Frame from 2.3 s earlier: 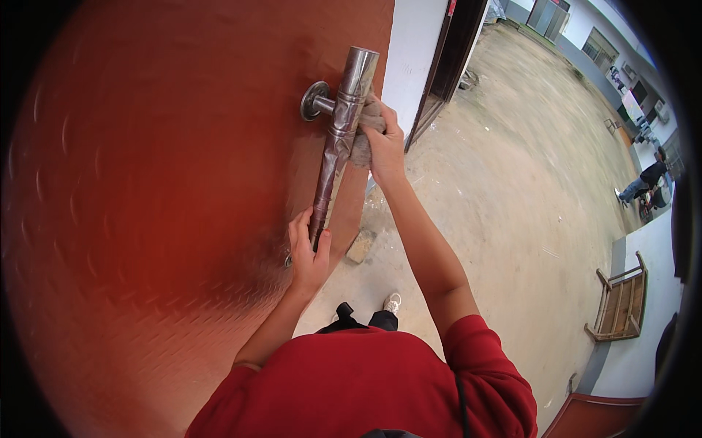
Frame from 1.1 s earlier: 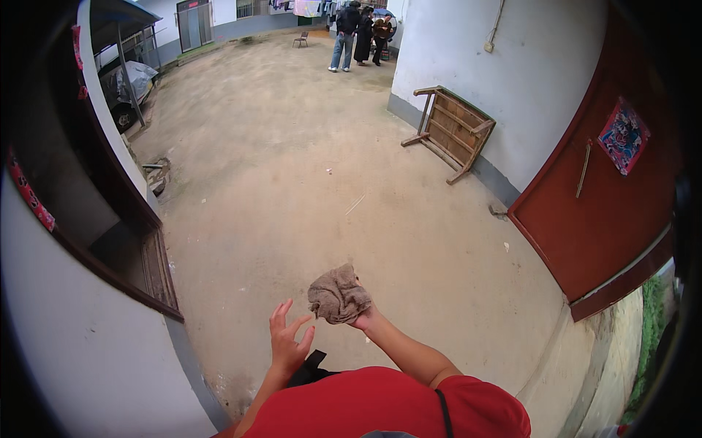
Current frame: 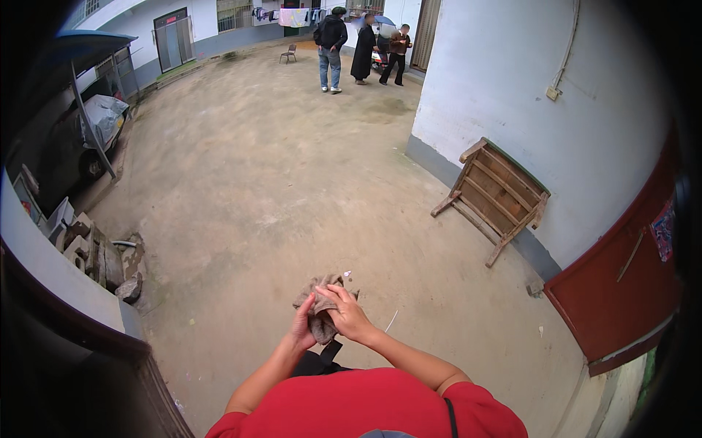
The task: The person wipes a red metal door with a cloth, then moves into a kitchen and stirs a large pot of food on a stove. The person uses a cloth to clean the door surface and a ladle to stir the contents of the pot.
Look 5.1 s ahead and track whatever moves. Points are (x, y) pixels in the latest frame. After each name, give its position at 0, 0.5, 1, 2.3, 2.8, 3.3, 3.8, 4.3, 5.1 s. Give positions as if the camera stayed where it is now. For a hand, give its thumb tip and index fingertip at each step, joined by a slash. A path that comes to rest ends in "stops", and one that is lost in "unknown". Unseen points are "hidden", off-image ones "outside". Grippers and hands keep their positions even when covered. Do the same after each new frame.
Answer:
brown cloth: (322, 307) (288, 175) (338, 116) (394, 78) (410, 76) (425, 77) (442, 76) (467, 84) (503, 94)
left hand: (311, 293)/(331, 292) (277, 165)/(290, 167) (329, 108)/(336, 115) (357, 79)/(357, 80) (383, 67)/(384, 68) (402, 73)/(403, 74) (424, 76)/(425, 76) (462, 81)/(463, 82) (493, 87)/(494, 88)
right hand: (328, 308)/(318, 290) (341, 170)/(348, 170) (351, 110)/(343, 115) (398, 75)/(395, 78) (413, 74)/(412, 76) (430, 76)/(428, 77) (446, 75)/(444, 77) (471, 83)/(470, 85) (506, 93)/(505, 95)

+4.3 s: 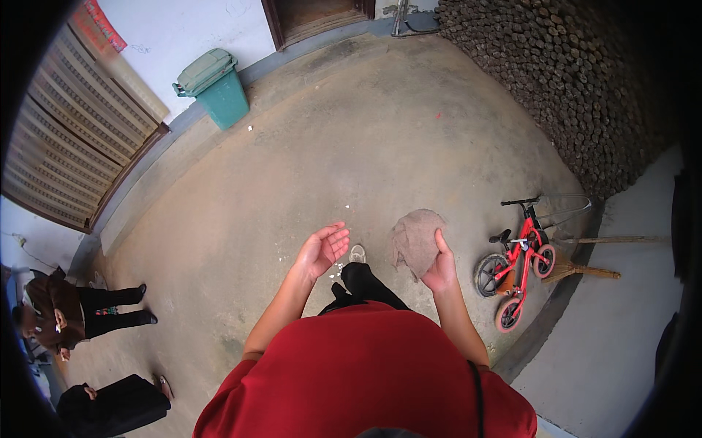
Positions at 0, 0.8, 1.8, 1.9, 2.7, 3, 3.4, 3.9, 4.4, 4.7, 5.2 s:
brown cloth: (417, 240) (376, 37) outside outside outside outside outside outside outside outside outside
left hand: (334, 228)/(342, 224) (298, 42)/(302, 42) outside outside outside outside outside outside outside outside outside
right hand: (441, 225)/(416, 220) (390, 28)/(379, 34) outside outside outside outside outside outside outside outside outside

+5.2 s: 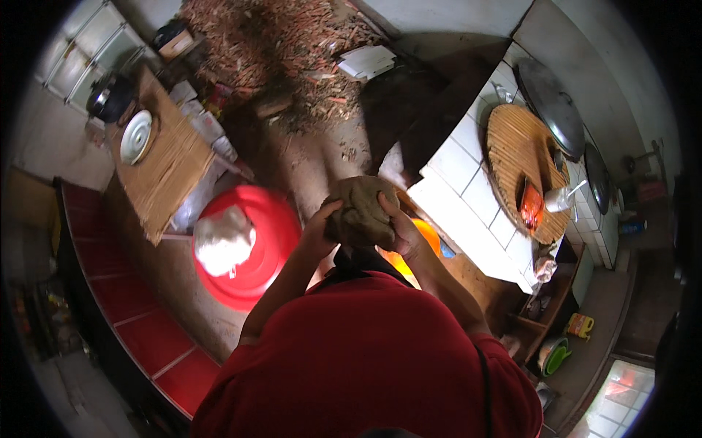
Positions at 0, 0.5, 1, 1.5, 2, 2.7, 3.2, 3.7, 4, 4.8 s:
brown cloth: (360, 211) (360, 74) (369, 32) (387, 26) (362, 49) (362, 39) (369, 59) (340, 162) (375, 230) (465, 392)
left hand: (341, 208)/(353, 200) (341, 57)/(358, 70) (367, 30)/(369, 36) (383, 11)/(390, 21) (368, 50)/(372, 51) (368, 37)/(369, 40) (385, 44)/(383, 51) (366, 141)/(360, 155) (391, 229)/(361, 242) (477, 395)/(459, 405)
right hand: (384, 193)/(361, 197) (350, 77)/(343, 82) (369, 29)/(366, 47) (401, 34)/(384, 38) (375, 54)/(373, 48) (377, 41)/(369, 38) (379, 72)/(382, 60) (335, 180)/(357, 165) (374, 206)/(380, 226) (443, 414)/(441, 413)

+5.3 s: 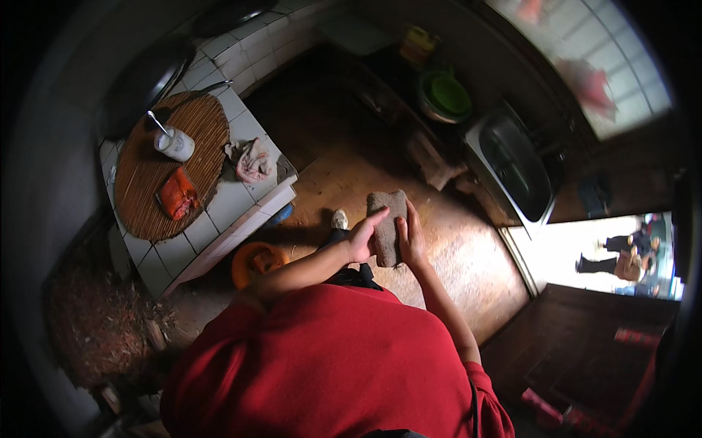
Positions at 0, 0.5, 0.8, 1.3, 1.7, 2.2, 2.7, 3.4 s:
brown cloth: (387, 226) (352, 109) (300, 76) (248, 50) (202, 62) (196, 70) (197, 55) (199, 56)
large metal wok lid: (148, 84) (148, 84) (148, 84) (148, 84) (148, 84) (148, 84) (143, 92) (136, 64)
left hand: (387, 209)/(400, 215) (334, 98)/(353, 100) (281, 73)/(295, 71) (228, 55)/(236, 52) (186, 71)/(192, 71) (187, 74)/(187, 85) (187, 58)/(188, 71) (187, 63)/(187, 71)
right hand: (400, 219)/(408, 199) (372, 110)/(377, 95) (339, 55)/(337, 55) (232, 26)/(230, 28) (161, 43)/(161, 45) (126, 77)/(127, 77) (128, 91)/(129, 91) (119, 67)/(123, 64)

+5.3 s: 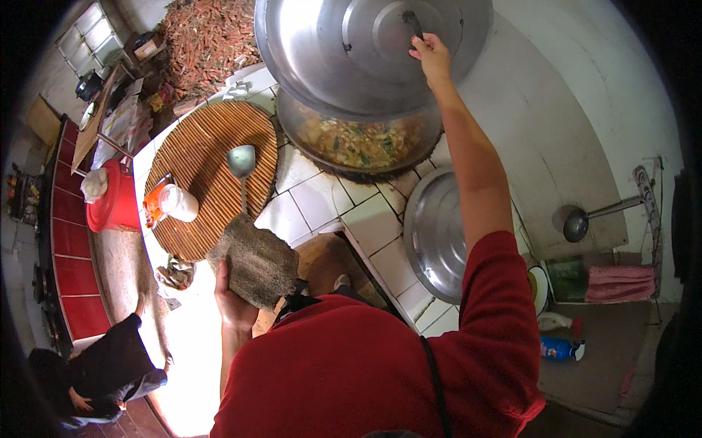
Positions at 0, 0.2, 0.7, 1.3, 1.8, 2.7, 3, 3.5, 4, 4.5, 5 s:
brown cloth: (257, 263) (260, 261) (265, 258) (278, 249) (290, 241) (296, 240) (299, 238) (300, 239) (318, 228) (321, 230) (372, 237)
large metal wok lid: (373, 38) (379, 42) (392, 49) (459, 60) (525, 104) (527, 111) (527, 112) (528, 116) (534, 111) stops
left hand: (219, 261)/(239, 244) (222, 259)/(242, 243) (228, 254)/(249, 238) (240, 240)/(264, 226) (257, 229)/(276, 219) (262, 229)/(282, 219) (266, 227)/(286, 217) (266, 227)/(285, 215) (286, 206)/(310, 202) (310, 204)/(325, 208) (364, 230)/(371, 229)
right hand: (414, 38)/(415, 36) (416, 43)/(416, 42) (418, 56)/(420, 53) (475, 69)/(478, 68) (504, 95)/(511, 98) (503, 100)/(512, 101) (506, 100)/(514, 102) (501, 93)/(504, 95) (532, 113)/(535, 113) (615, 237)/(616, 233) (599, 218)/(604, 221)

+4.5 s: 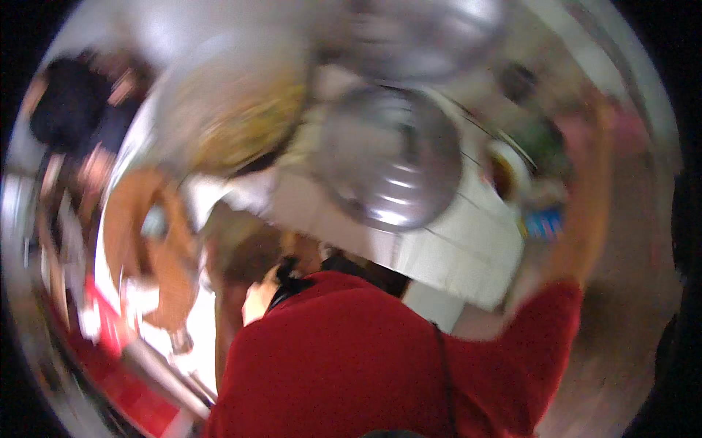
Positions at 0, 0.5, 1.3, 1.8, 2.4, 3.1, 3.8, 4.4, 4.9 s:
brown cloth: (241, 245) (283, 230) (251, 219) (257, 211) (255, 223) (259, 228) (261, 232) (256, 231) (260, 225)
round metal ladle: (526, 74) (526, 74) (555, 66) (553, 86) (585, 100) (591, 96) (579, 112) (592, 92) (599, 102)
left hand: (215, 232)/(236, 221) (267, 232)/(282, 219) (219, 215)/(239, 198) (225, 208)/(242, 198) (220, 219)/(242, 203) (222, 224)/(245, 207) (230, 230)/(250, 216) (221, 227)/(244, 210) (229, 222)/(248, 206)
right hand: (579, 90)/(577, 85) (550, 74)/(557, 75) (558, 49)/(570, 63) (571, 59)/(579, 65) (584, 58)/(589, 64) (581, 59)/(584, 67) (583, 65)/(586, 72) (584, 64)/(586, 67) (606, 67)/(604, 72)

